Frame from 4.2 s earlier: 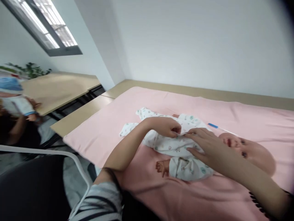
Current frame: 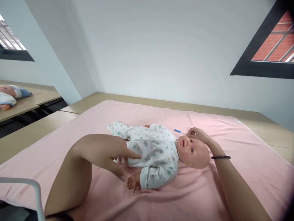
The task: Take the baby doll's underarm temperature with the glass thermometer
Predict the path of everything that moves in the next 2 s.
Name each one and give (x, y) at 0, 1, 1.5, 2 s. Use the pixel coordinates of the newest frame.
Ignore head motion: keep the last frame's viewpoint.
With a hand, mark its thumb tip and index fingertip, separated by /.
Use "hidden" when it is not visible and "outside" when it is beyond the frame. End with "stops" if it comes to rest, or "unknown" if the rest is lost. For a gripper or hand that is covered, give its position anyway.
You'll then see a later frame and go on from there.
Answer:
glass thermometer with blue end: (183, 133) (164, 128) (159, 124) hidden
left hand: (123, 181)/(142, 161) (143, 126)/(141, 131) (141, 122)/(141, 122) (124, 109)/(125, 110)
right hand: (187, 136)/(188, 136) (182, 132)/(181, 134) (178, 128)/(177, 126) unknown

